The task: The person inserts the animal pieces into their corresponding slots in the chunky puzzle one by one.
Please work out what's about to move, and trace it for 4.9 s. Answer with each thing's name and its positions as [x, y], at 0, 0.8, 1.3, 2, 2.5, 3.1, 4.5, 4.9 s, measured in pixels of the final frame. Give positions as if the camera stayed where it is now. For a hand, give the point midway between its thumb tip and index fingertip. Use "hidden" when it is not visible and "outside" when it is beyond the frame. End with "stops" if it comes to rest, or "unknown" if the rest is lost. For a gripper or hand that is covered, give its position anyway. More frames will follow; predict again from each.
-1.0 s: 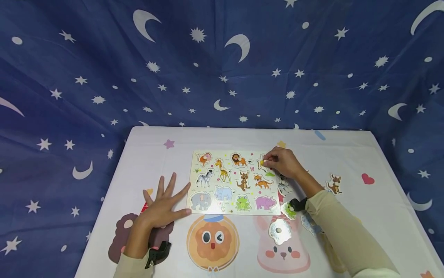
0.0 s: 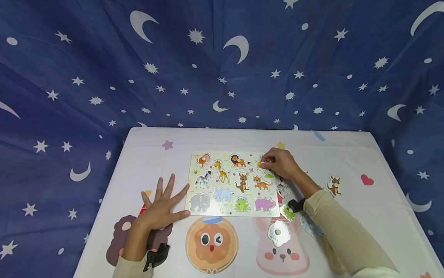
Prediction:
zebra puzzle piece: [282, 187] [282, 187] [282, 187] [284, 187] [284, 187] [284, 187] [260, 183] [240, 183]
right hand: [260, 164] [264, 164] [274, 168] [279, 181] [280, 184] [280, 185] [257, 179] [237, 178]

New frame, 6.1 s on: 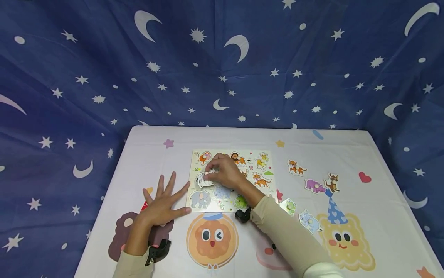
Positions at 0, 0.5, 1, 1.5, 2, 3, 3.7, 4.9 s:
right hand: [204, 175] [202, 177] [201, 176] [202, 177] [203, 177] [250, 162] [308, 164] [332, 181]

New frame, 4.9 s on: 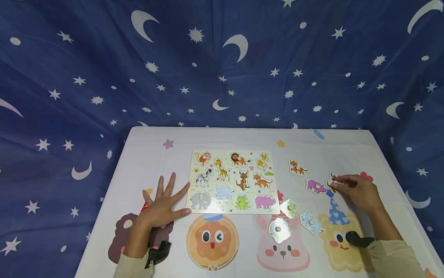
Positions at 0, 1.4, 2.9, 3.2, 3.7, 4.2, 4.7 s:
brown kangaroo puzzle piece: [333, 183] [306, 176] [245, 181] stops
right hand: [333, 182] [306, 175] [246, 181] [243, 181] stops

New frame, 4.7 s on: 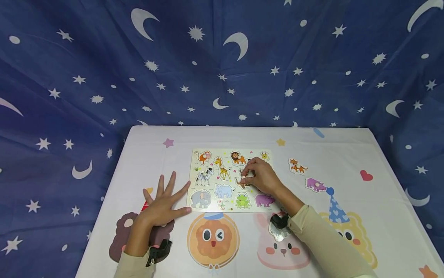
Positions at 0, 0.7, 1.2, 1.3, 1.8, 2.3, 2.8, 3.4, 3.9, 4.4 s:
orange tiger puzzle piece: [298, 167] [298, 167] [298, 167] [298, 167] [298, 167] [297, 166] [297, 166] [295, 170] [282, 173] [271, 177]
right hand: [242, 180] [241, 180] [263, 164] [269, 161] [296, 158] [297, 165] [297, 167] [295, 171] [282, 174] [270, 178]

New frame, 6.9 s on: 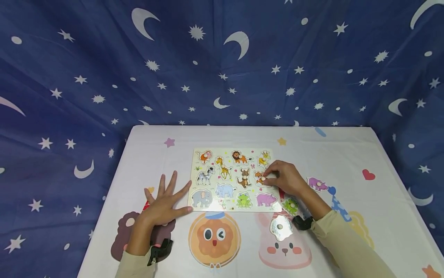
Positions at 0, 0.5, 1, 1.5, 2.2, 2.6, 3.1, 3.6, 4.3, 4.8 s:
purple hippo puzzle piece: [318, 184] [318, 184] [318, 184] [317, 184] [317, 184] [315, 184] [306, 185] [294, 188] [277, 194] [268, 199]
right hand: [264, 179] [287, 168] [310, 170] [315, 180] [316, 184] [315, 184] [306, 186] [295, 188] [277, 195] [267, 199]

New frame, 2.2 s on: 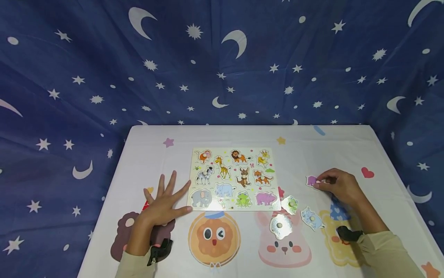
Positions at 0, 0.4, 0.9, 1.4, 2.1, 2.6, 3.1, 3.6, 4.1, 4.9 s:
purple hippo puzzle piece: [316, 182] [314, 182] [305, 184] [294, 186] [276, 193] [267, 198] stops
right hand: [315, 183] [315, 183] [305, 184] [294, 187] [276, 194] [267, 198] [265, 200] [264, 200] [264, 200] [286, 198]

